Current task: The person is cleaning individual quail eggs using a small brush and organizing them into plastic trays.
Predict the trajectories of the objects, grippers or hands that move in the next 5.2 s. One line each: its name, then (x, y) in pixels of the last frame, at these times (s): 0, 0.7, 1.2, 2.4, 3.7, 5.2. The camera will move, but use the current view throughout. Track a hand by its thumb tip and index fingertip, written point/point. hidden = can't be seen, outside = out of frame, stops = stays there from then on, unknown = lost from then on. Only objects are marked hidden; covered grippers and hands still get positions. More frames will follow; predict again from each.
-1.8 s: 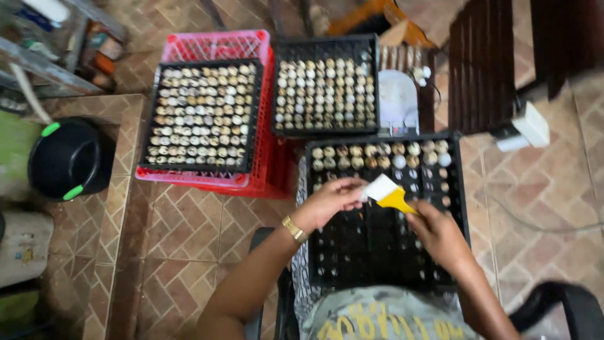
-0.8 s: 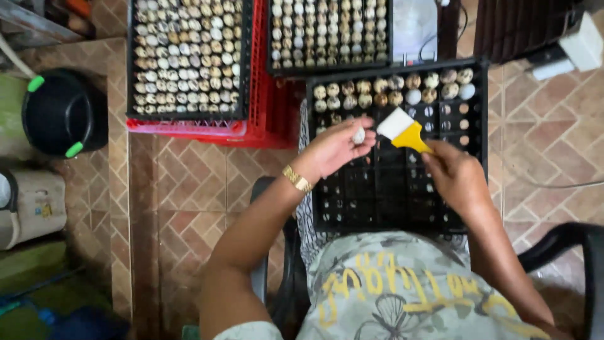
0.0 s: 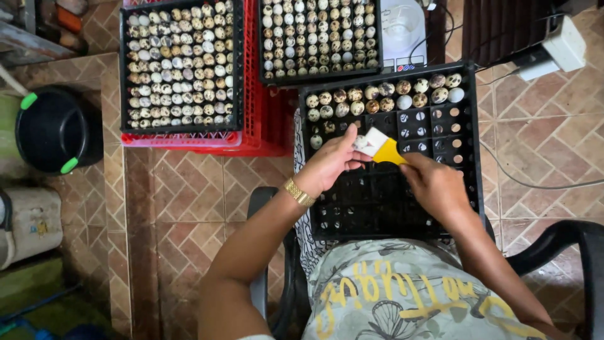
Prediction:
yellow brush with white bristles: (385, 151) (405, 136) (392, 146) (393, 152) (389, 145) (398, 153)
left hand: (354, 124)/(367, 142) (355, 129)/(366, 127) (356, 131)/(364, 135) (362, 146)/(370, 139) (355, 124)/(359, 132) (368, 157)/(374, 116)
right hand: (402, 170)/(401, 159) (417, 165)/(417, 139) (410, 172)/(403, 144) (418, 172)/(408, 145) (409, 168)/(401, 152) (421, 171)/(412, 147)

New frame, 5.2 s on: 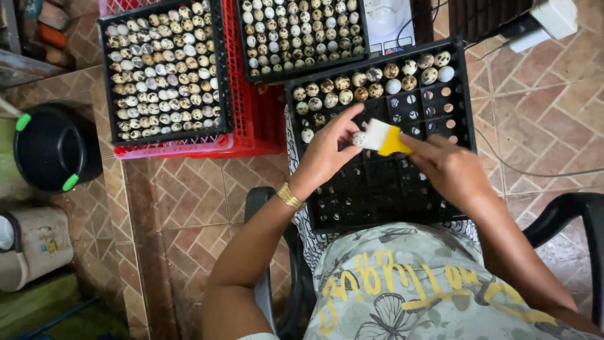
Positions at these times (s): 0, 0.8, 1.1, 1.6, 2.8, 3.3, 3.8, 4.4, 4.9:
yellow brush with white bristles: (390, 141) (391, 134) (388, 141) (378, 144) (370, 143) (369, 141) (369, 141) (370, 126) (377, 130)
pale speckled quail egg: (360, 140) (358, 141) (354, 126) (349, 137) (346, 126) (336, 118) (336, 113) (341, 127) (333, 113)
left hand: (359, 149)/(361, 106) (358, 148)/(357, 96) (354, 131)/(354, 111) (346, 123)/(352, 130) (340, 118)/(346, 119) (324, 102)/(338, 116) (327, 105)/(337, 108) (340, 120)/(344, 110) (336, 114)/(337, 102)
right hand: (415, 157)/(404, 134) (413, 156)/(404, 139) (408, 164)/(399, 142) (401, 163)/(392, 146) (392, 163)/(382, 144) (388, 160)/(380, 142) (387, 161)/(378, 139) (386, 149)/(379, 127) (400, 148)/(392, 123)

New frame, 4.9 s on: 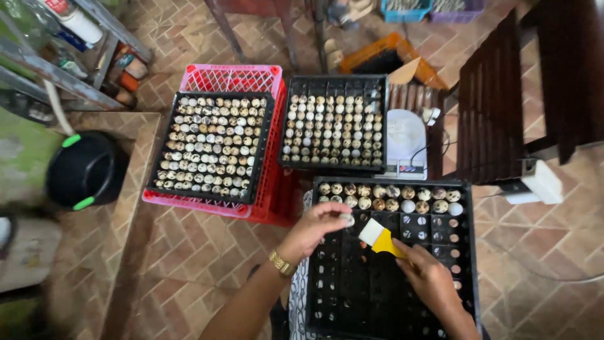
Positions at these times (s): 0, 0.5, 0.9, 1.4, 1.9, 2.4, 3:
yellow brush with white bristles: (382, 241) (392, 238) (399, 237) (398, 240) (397, 237) (390, 237) (379, 257)
pale speckled quail egg: (346, 220) (362, 136) (366, 95) (372, 101) (371, 103) hidden hidden
left hand: (349, 222)/(352, 211) (362, 130)/(364, 131) (368, 94)/(369, 88) (372, 100)/(377, 98) (365, 99)/(371, 105) (344, 122)/(348, 116) (325, 222)/(320, 221)
right hand: (401, 264)/(397, 238) (410, 260)/(408, 235) (417, 258)/(416, 231) (413, 261)/(413, 235) (412, 258)/(413, 233) (408, 258)/(404, 236) (398, 280)/(394, 256)

